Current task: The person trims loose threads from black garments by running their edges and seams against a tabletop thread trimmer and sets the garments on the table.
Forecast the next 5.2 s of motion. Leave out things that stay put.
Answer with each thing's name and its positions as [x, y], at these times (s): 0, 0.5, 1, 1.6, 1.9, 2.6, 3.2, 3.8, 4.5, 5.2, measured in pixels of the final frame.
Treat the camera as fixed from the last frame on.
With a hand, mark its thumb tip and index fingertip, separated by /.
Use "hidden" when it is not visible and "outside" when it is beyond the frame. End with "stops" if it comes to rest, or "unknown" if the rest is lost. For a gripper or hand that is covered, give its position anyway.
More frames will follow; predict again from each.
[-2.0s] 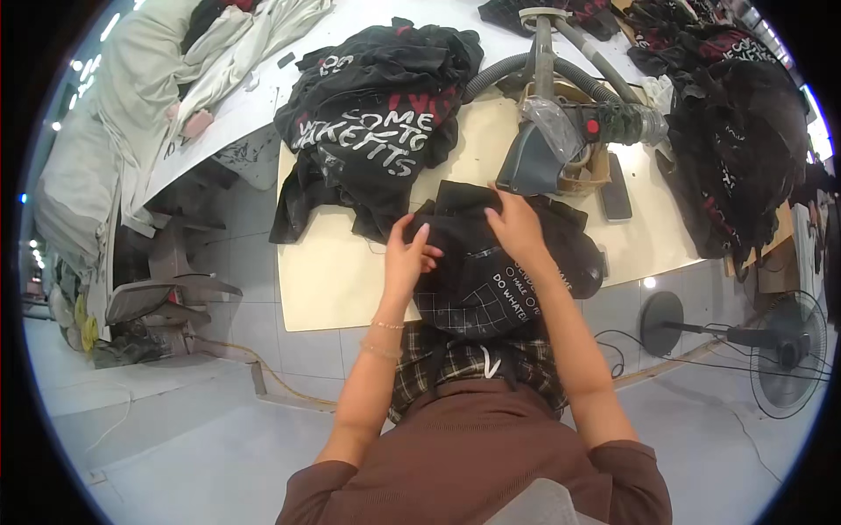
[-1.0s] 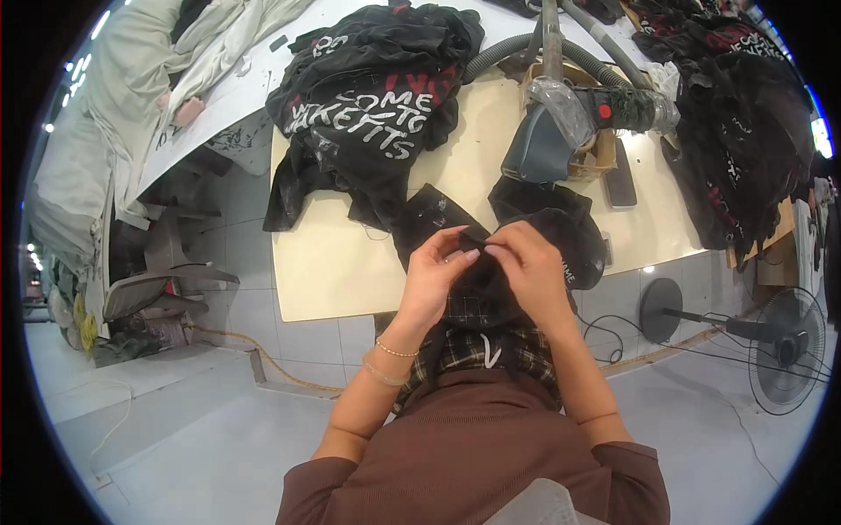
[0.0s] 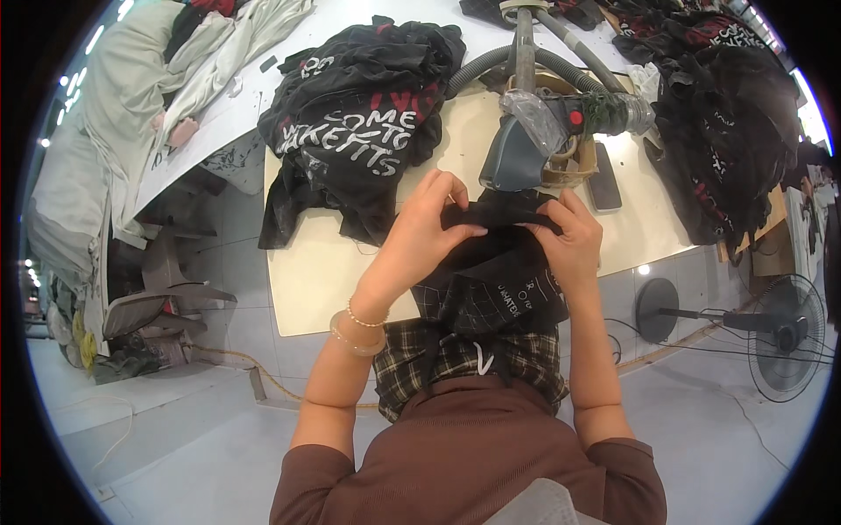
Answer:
left hand: [477, 232]/[456, 207] [474, 204]/[459, 203] [475, 199]/[457, 203] [484, 196]/[466, 201] [483, 196]/[461, 198] [467, 208]/[461, 201] [476, 196]/[465, 193] [483, 234]/[477, 212] [466, 200]/[452, 199] [460, 198]/[441, 205]
right hand: [523, 223]/[541, 216] [505, 206]/[536, 218] [507, 203]/[524, 209] [513, 202]/[540, 226] [514, 203]/[540, 223] [523, 215]/[544, 216] [533, 210]/[554, 217] [503, 242]/[523, 212] [521, 208]/[535, 206] [510, 202]/[527, 203]

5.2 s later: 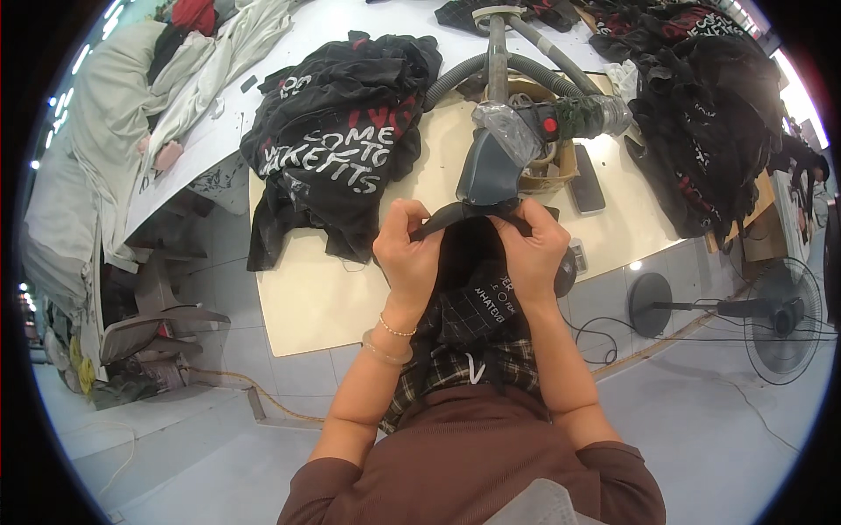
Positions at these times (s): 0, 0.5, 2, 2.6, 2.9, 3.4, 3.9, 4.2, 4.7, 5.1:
black printed T-shirt: [476, 273] [478, 272] [488, 279] [469, 284] [483, 286] [493, 284] [486, 277] stops
left hand: [442, 212]/[423, 220] [453, 211]/[441, 206] [405, 270]/[403, 251] [296, 313]/[285, 306] [407, 288]/[404, 284] [448, 272]/[447, 265] [430, 242]/[424, 236] [459, 255]/[450, 226] [452, 219]/[435, 212] [450, 213]/[435, 209]
right hand: [492, 213]/[508, 213] [511, 218]/[531, 228] [593, 249]/[586, 253] [620, 215]/[607, 208] [573, 231]/[584, 228] [463, 282]/[466, 275] [517, 232]/[516, 225] [499, 244]/[514, 224] [486, 214]/[519, 223] [483, 210]/[516, 221]

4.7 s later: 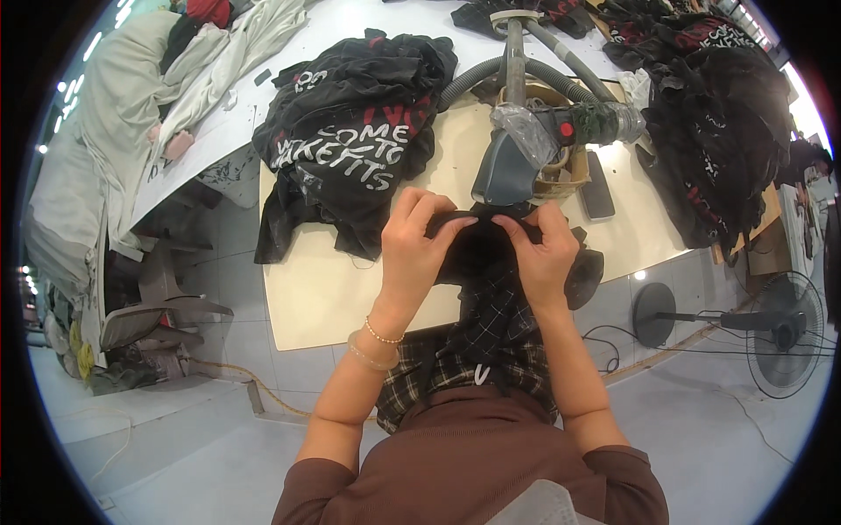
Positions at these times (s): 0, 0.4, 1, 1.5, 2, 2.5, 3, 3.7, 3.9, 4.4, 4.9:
left hand: [465, 219]/[447, 211] [463, 213]/[449, 209] [473, 212]/[457, 206] [466, 236]/[450, 214] [470, 224]/[458, 215] [472, 215]/[458, 211] [468, 214]/[447, 214] [479, 243]/[455, 231] [479, 240]/[461, 227] [457, 220]/[455, 215] [466, 214]/[458, 209]
right hand: [498, 216]/[530, 226] [496, 211]/[527, 223] [507, 213]/[539, 228] [509, 231]/[533, 214] [498, 219]/[529, 220] [498, 212]/[531, 222] [496, 212]/[525, 221] [510, 235]/[534, 229] [505, 236]/[528, 227] [504, 224]/[527, 238] [502, 221]/[524, 232]

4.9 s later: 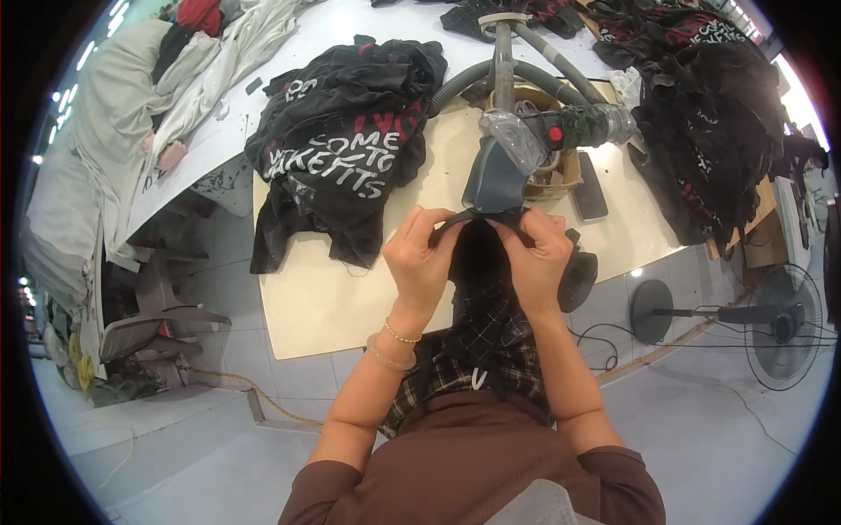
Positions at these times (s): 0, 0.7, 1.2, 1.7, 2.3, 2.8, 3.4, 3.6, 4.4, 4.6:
black printed T-shirt: [489, 280] [494, 274] [460, 305] [445, 291] [427, 293] [373, 315] stops
left hand: [458, 221]/[450, 217] [402, 254]/[408, 238] [247, 280]/[239, 269] [414, 283]/[426, 266] [412, 515]/[426, 510] [444, 436]/[467, 440] [488, 323]/[487, 317] [496, 319]/[495, 314] [536, 301]/[537, 299] [525, 304]/[526, 302]
right hand: [495, 226]/[517, 237] [527, 273]/[551, 284] [725, 341]/[712, 350] [484, 306]/[502, 266] [431, 283]/[433, 270] [280, 412]/[281, 418] [241, 518]/outside [155, 497]/outside [188, 489]/outside [174, 470]/[214, 518]

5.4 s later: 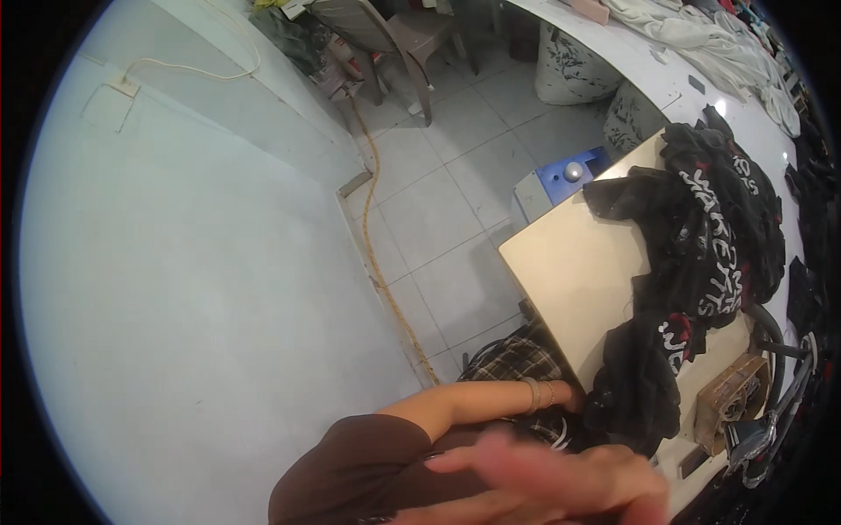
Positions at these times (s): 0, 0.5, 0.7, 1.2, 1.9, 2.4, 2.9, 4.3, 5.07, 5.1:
left hand: [576, 417]/[574, 414] [583, 415]/[584, 412] [581, 416]/[583, 413] [583, 426]/[588, 421] [514, 442]/[521, 430] outside outside outside outside [582, 520]/[583, 506]
right hand: [717, 471]/[467, 429] [761, 450]/[700, 411] [733, 495]/[661, 368] [601, 275]/[519, 241] [471, 342]/[481, 326] [489, 341]/[504, 336] [488, 348]/[498, 343] [503, 436]/[506, 404] [619, 455]/[633, 439] [616, 451]/[633, 433]

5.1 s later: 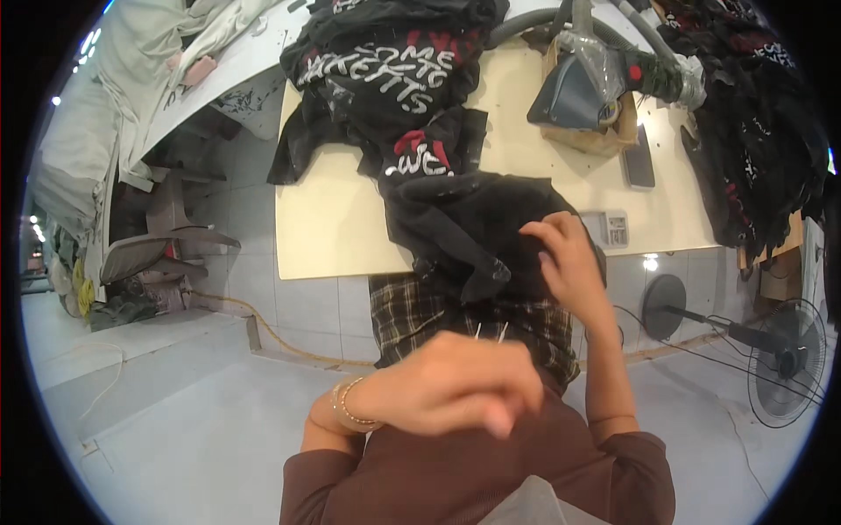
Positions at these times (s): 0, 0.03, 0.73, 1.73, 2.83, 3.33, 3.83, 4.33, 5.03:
black printed T-shirt: [484, 230] [484, 230] [492, 241] [510, 225] [517, 222] [514, 228] [506, 224] [481, 221] [484, 223]
left hand: [516, 418]/[510, 409] [513, 383]/[503, 368] [427, 219]/[432, 219] [513, 191]/[506, 168] [525, 146]/[507, 137] [488, 201]/[484, 198] [473, 210]/[472, 203] [444, 494]/[478, 484] [435, 479]/[587, 477]
right hand: [536, 267]/[522, 244] [532, 266]/[516, 241] [584, 209]/[582, 212] [526, 196]/[527, 187] [539, 153]/[543, 151] [562, 202]/[570, 190] [498, 262]/[529, 181] [477, 253]/[486, 187] [475, 254]/[483, 189]

